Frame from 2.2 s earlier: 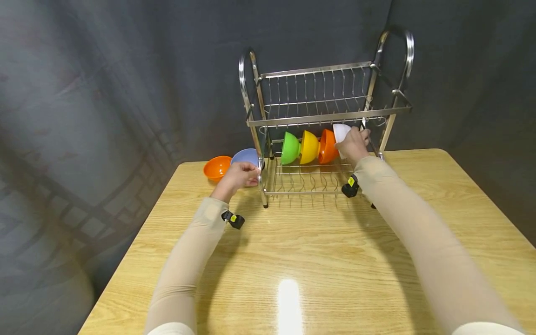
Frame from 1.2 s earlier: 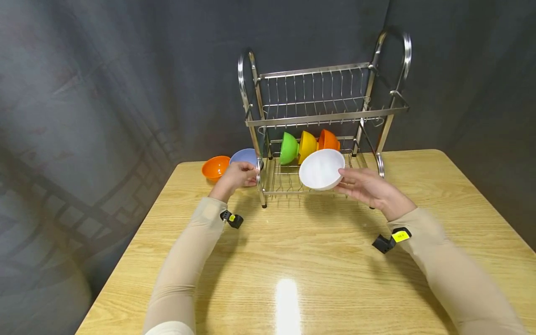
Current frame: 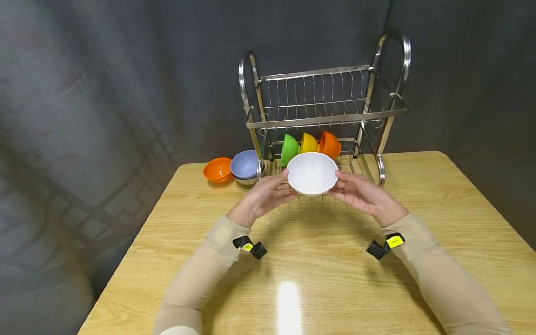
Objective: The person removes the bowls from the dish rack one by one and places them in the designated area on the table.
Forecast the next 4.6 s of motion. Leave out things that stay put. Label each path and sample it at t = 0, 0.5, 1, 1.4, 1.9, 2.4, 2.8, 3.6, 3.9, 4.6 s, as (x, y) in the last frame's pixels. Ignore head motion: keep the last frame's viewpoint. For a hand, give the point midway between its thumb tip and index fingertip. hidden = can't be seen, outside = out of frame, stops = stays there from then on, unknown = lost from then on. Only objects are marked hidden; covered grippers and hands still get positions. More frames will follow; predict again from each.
white bowl: (312, 174) (311, 175) (307, 174) (305, 174) (303, 176) (262, 163) (205, 160) (203, 157) (210, 159) (215, 163)
left hand: (294, 175) (293, 177) (290, 175) (288, 176) (285, 178) (246, 164) (194, 167) (190, 159) (198, 160) (206, 160)
right hand: (337, 172) (334, 173) (362, 150) (400, 143) (386, 162) stops

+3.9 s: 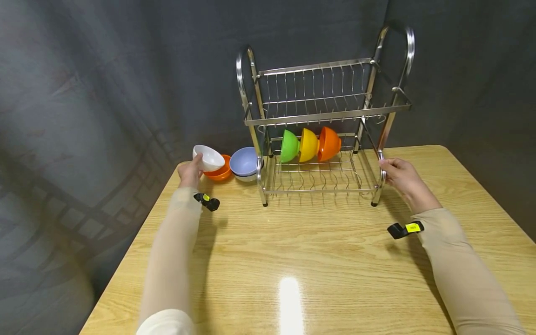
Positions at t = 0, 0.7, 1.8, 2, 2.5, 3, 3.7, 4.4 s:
left hand: (196, 158) (205, 157) (213, 148) (232, 148) (259, 168) stops
right hand: (385, 162) (385, 162) (385, 162) (384, 162) (385, 162) (390, 143) (344, 141) (336, 141)

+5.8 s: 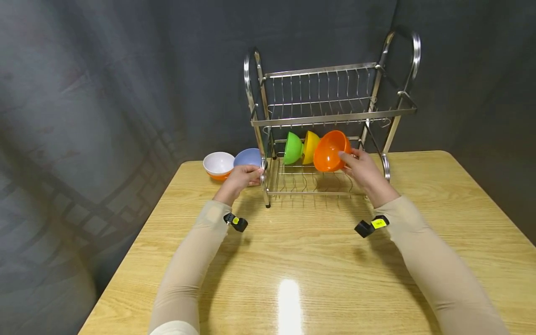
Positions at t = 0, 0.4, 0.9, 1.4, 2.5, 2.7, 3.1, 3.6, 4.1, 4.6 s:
orange bowl: (332, 152) (324, 164) (324, 171) (322, 173) (318, 176) (316, 174) (315, 173) (305, 171) (231, 152) (210, 152)
right hand: (345, 150) (346, 161) (347, 167) (345, 168) (374, 159) (404, 148) (401, 161) (391, 168) stops

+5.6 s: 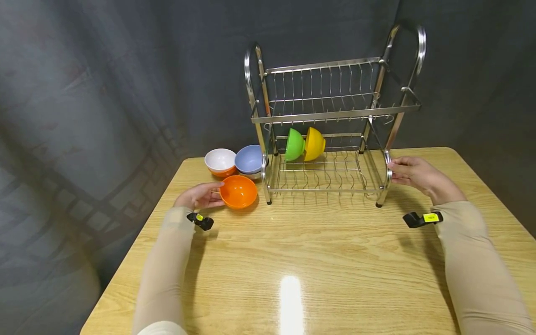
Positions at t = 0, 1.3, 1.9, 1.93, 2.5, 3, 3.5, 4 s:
orange bowl: (238, 192) (251, 192) stops
yellow bowl: (315, 144) (315, 144) (315, 144) (315, 144) (315, 144) (314, 142) (313, 141) (324, 136)
left hand: (227, 187) (234, 160) (268, 162) stops
right hand: (393, 165) (394, 165) (395, 165) (395, 164) (367, 150) (313, 146) (316, 146) (331, 134)

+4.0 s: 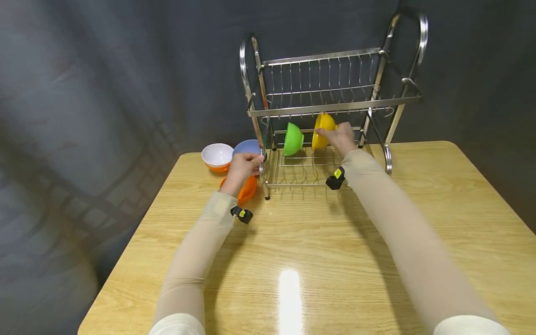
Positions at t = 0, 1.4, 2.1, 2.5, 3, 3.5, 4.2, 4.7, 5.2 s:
yellow bowl: (323, 130) (325, 155) (321, 158) (319, 160) (312, 159) (309, 159) (248, 149) (225, 174) (231, 178)
left hand: (266, 157) (255, 146) (305, 157) (304, 158) (299, 159) (295, 160) (235, 146) (210, 170) (217, 174)
right hand: (330, 128) (346, 154) (342, 157) (340, 160) (395, 139) unknown

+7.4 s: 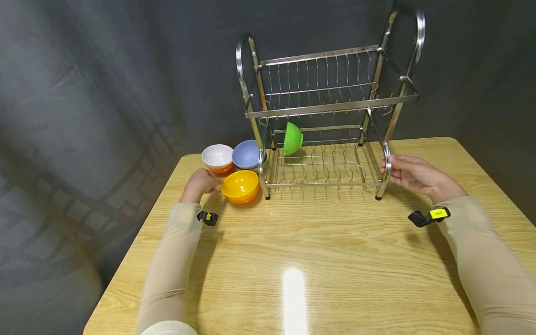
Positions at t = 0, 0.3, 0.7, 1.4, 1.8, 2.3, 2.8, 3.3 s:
left hand: (221, 182) (243, 157) (264, 160) stops

